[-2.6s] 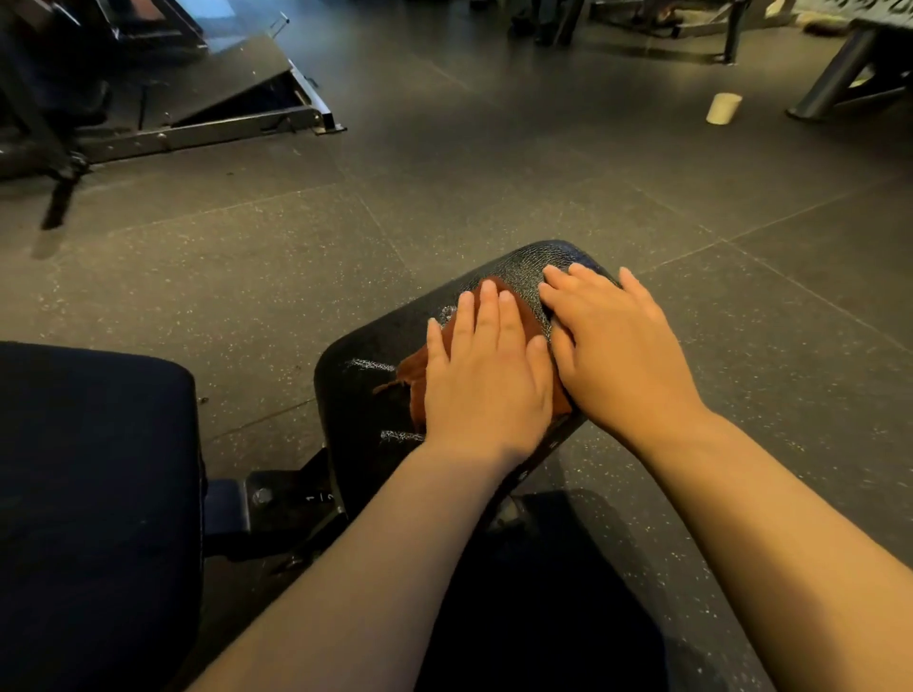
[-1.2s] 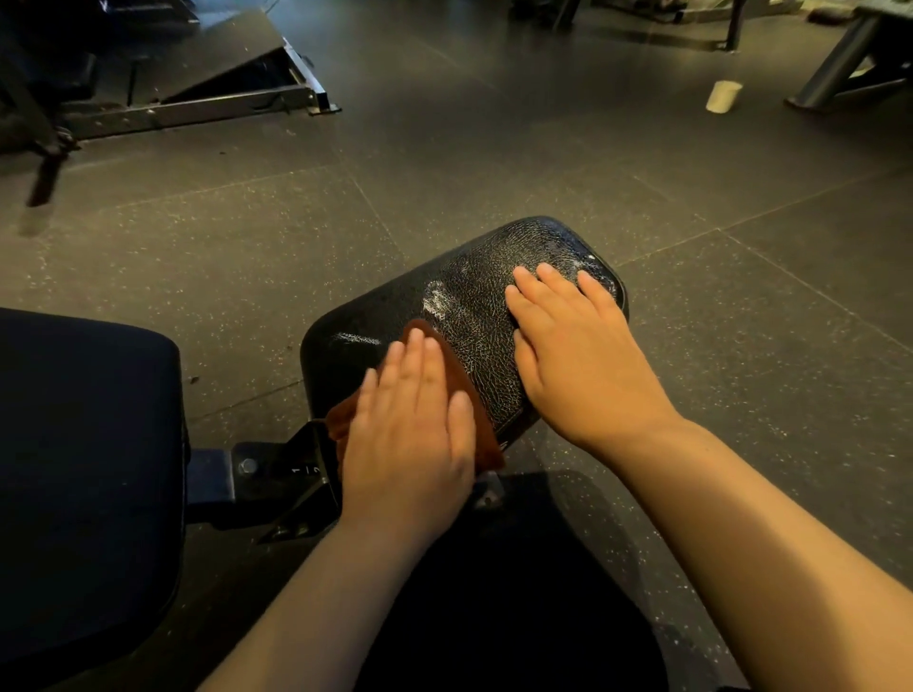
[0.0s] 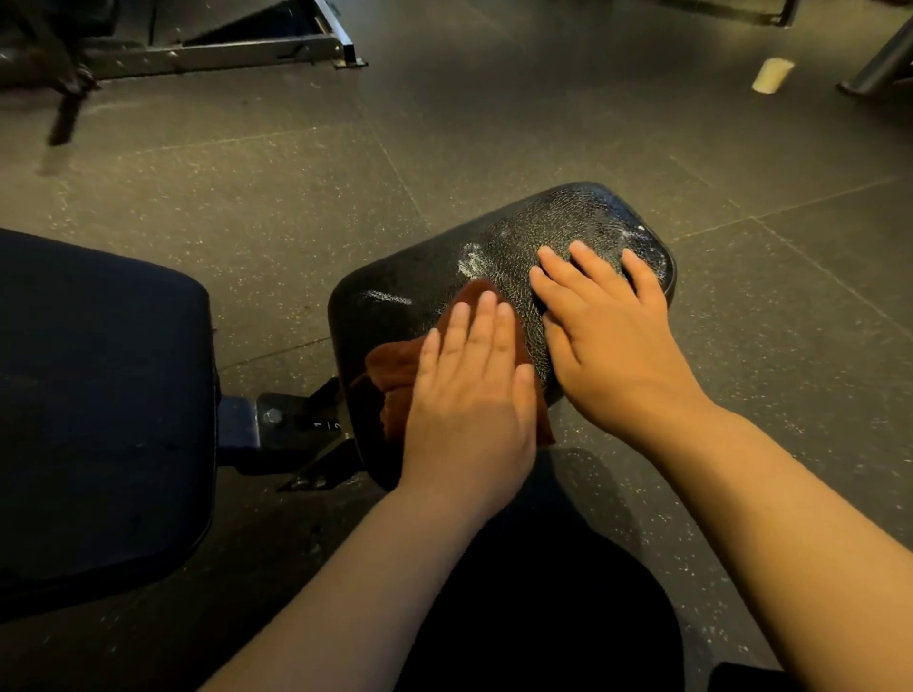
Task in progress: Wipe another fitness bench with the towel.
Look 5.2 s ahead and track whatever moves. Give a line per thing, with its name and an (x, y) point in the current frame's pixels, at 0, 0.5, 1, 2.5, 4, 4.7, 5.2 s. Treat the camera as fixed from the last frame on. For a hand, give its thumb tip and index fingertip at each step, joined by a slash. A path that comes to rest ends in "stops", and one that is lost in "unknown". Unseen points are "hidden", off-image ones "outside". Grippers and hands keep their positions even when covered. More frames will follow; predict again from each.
reddish-brown towel: (461, 374) (451, 378) (452, 382) (428, 378) (387, 365) (395, 360) (395, 351)
left hand: (527, 369)/(500, 302) (517, 388)/(497, 319) (521, 404)/(501, 329) (488, 396)/(488, 327) (419, 350)/(407, 295) (438, 334)/(403, 290) (435, 321)/(390, 286)
right hand: (551, 314)/(534, 271) (541, 320)/(529, 269) (539, 318)/(518, 266) (548, 310)/(523, 267) (519, 324)/(500, 279) (520, 327)/(502, 284) (520, 334)/(505, 286)

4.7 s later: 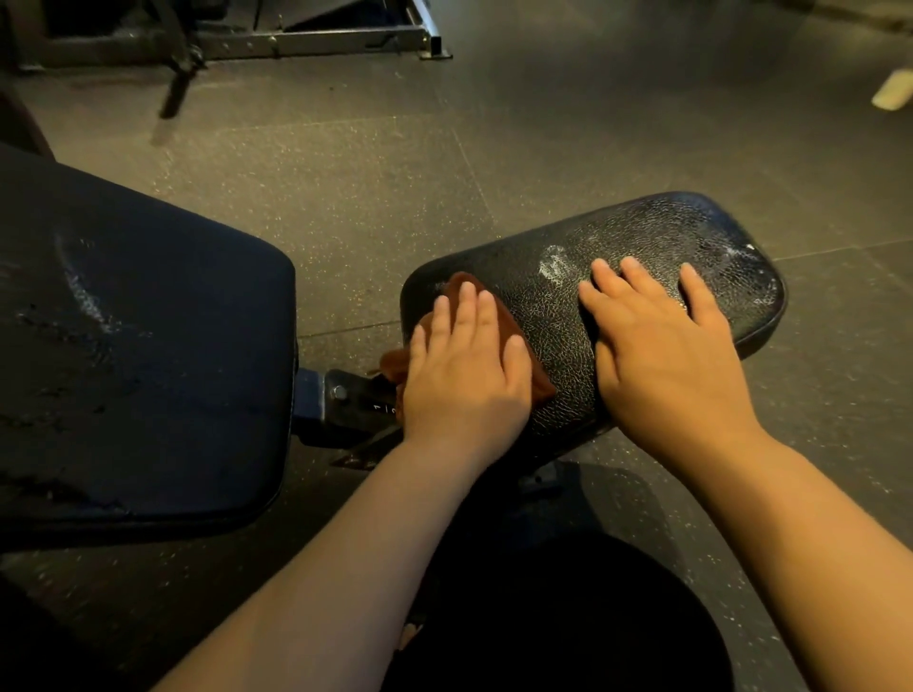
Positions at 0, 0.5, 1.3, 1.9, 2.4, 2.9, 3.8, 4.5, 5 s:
reddish-brown towel: (465, 352) (465, 343) (455, 331) (456, 327) (491, 396) (503, 384) (514, 391) (542, 363) (528, 324)
left hand: (513, 332)/(481, 284) (511, 319)/(468, 279) (492, 310)/(465, 267) (488, 305)/(466, 262) (543, 389)/(530, 319) (551, 379)/(540, 311) (569, 389)/(560, 324) (600, 339)/(565, 281) (586, 284)/(550, 241)
right hand: (603, 336)/(585, 288) (602, 343)/(588, 291) (599, 329)/(586, 283) (596, 325)/(596, 274) (595, 324)/(595, 271) (595, 322)/(592, 274) (657, 335)/(644, 283) (651, 332)/(645, 283) (651, 328)/(641, 275)

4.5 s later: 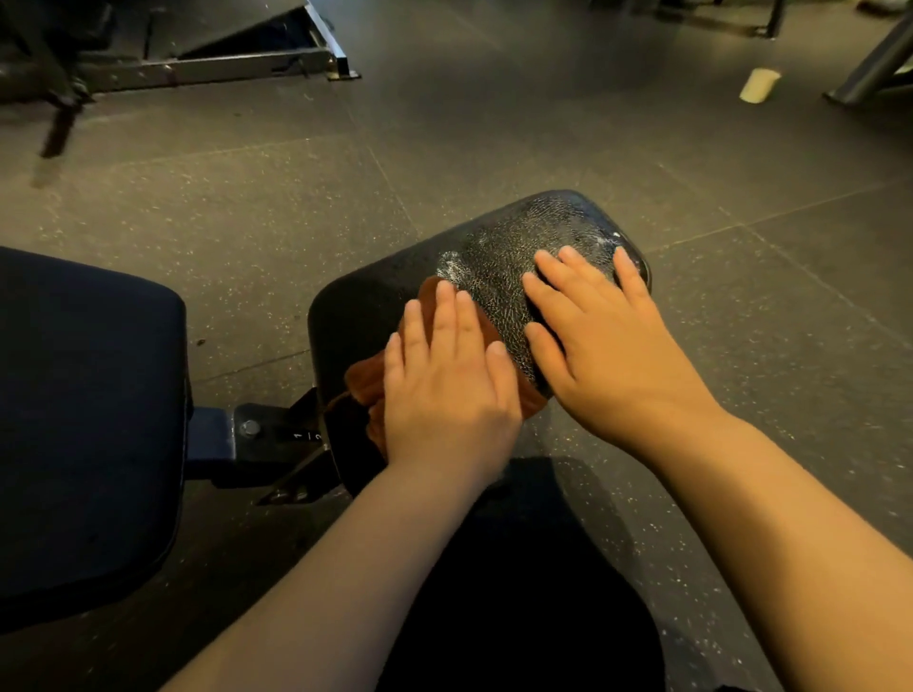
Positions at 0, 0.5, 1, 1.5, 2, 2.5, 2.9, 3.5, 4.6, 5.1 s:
reddish-brown towel: (444, 368) (431, 331) (433, 311) (465, 307) (487, 310) (497, 298) (475, 306) (560, 259) (562, 260) (594, 258)
left hand: (492, 337)/(457, 286) (478, 286)/(442, 248) (483, 273)/(448, 234) (528, 285)/(516, 232) (551, 302)/(547, 240) (556, 283)/(558, 229) (531, 280)/(520, 230) (408, 349)/(412, 304) stops
right hand: (535, 325)/(532, 279) (536, 320)/(525, 271) (540, 320)/(526, 269) (560, 317)/(525, 281) (580, 310)/(538, 267) (585, 280)/(552, 244) (563, 285)/(544, 229) (548, 273)/(553, 233) (532, 280)/(540, 233) (582, 275)/(605, 229)

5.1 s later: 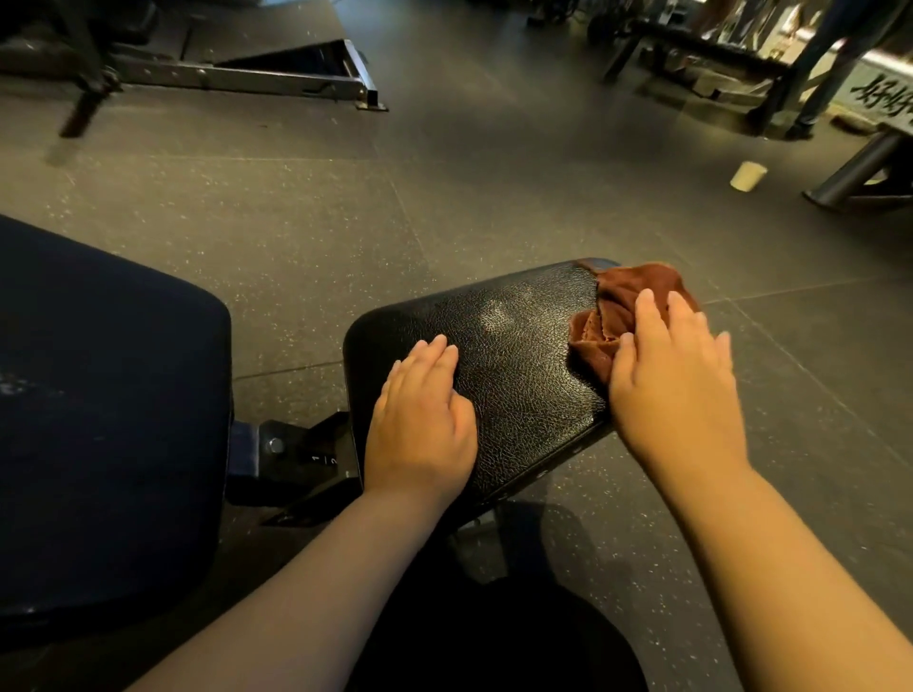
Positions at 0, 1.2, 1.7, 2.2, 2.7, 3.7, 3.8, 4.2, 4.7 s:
reddish-brown towel: (636, 328) (497, 340) (497, 366) (512, 362) (549, 345) (607, 319) (597, 324) (580, 326) (583, 320)
left hand: (450, 387)/(451, 342) (436, 376)/(426, 329) (437, 444)/(432, 388) (447, 495)/(449, 432) (508, 453)/(501, 394) (494, 371)/(482, 321) (491, 351)/(475, 306) (498, 337)/(492, 296) (493, 400)/(488, 354)
right hand: (626, 343)/(646, 302) (467, 371)/(451, 338) (480, 407)/(474, 365) (497, 401)/(491, 354) (538, 370)/(533, 326) (582, 332)/(592, 290) (559, 348)/(579, 305) (541, 355)/(563, 303) (541, 345)/(558, 297)

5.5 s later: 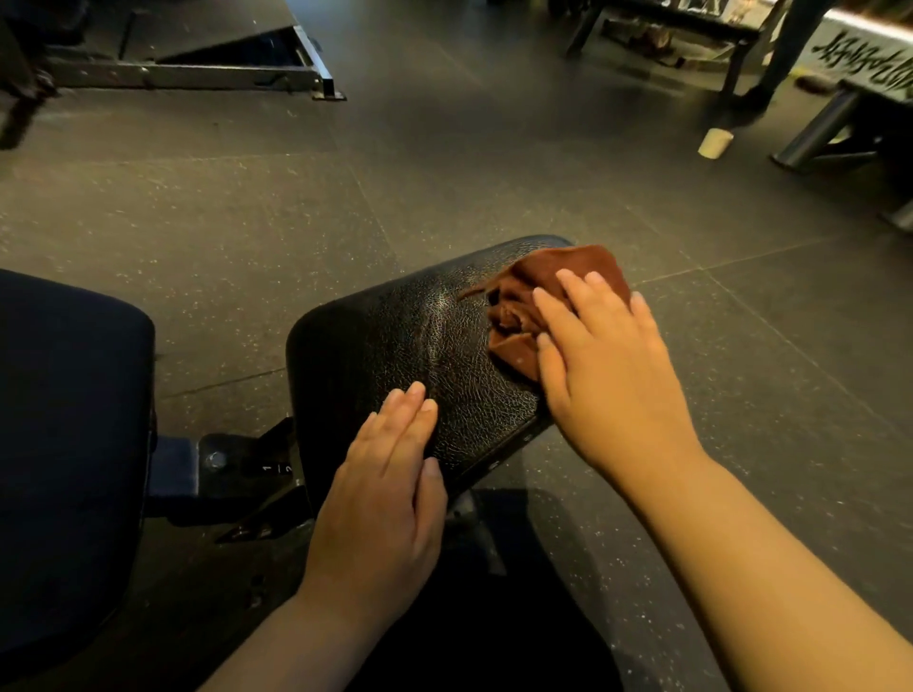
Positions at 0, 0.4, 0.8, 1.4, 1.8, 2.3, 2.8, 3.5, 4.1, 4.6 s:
reddish-brown towel: (558, 311) (569, 315) (567, 309) (527, 326) (514, 317) (472, 333) (441, 320) (442, 308) (392, 342) (388, 335)
left hand: (435, 461)/(434, 398) (447, 469)/(436, 401) (503, 499)/(492, 416) (437, 469)/(449, 403) (395, 458)/(390, 394) (432, 495)/(440, 435) (398, 512)/(416, 451) (348, 487)/(353, 424) (392, 531)/(395, 454) (360, 475)/(351, 412)
right hand: (547, 338)/(545, 296) (556, 338)/(552, 293) (556, 330)/(553, 285) (500, 368)/(502, 320) (484, 350)/(487, 303) (441, 374)/(449, 324) (406, 349)/(409, 301) (423, 331)/(424, 283) (371, 386)/(366, 338) (358, 366)/(355, 316)

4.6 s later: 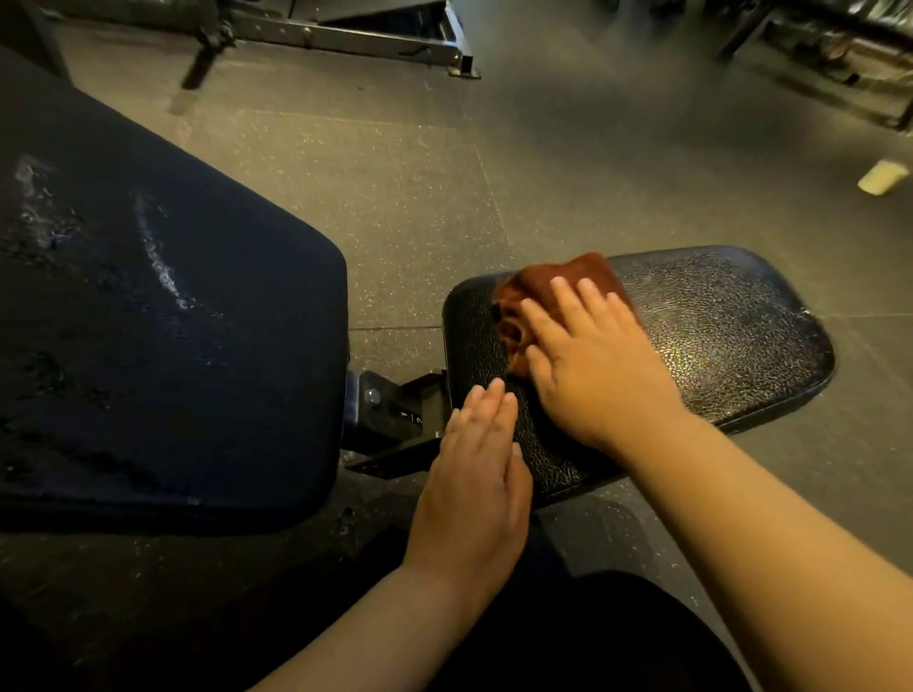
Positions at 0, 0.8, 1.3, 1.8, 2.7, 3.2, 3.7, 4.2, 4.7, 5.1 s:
reddish-brown towel: (559, 315) (507, 284) (584, 286) (583, 303) (652, 329) (672, 328) (713, 321) (759, 325) (783, 360) (769, 313)
left hand: (519, 441)/(514, 381) (508, 412)/(499, 355) (504, 393)/(486, 341) (522, 381)/(512, 337) (604, 452)/(600, 394) (646, 455)/(630, 376) (703, 342)/(693, 288) (802, 317)/(798, 270) (828, 362)/(825, 315) (836, 338)/(827, 290)
right hand: (529, 340)/(525, 292) (485, 293)/(483, 254) (552, 302)/(558, 259) (561, 325)/(557, 276) (634, 368)/(627, 328) (648, 353)/(639, 318) (702, 362)/(669, 323) (866, 389)/(883, 336) (885, 362)/(865, 331) (867, 343)/(833, 317)

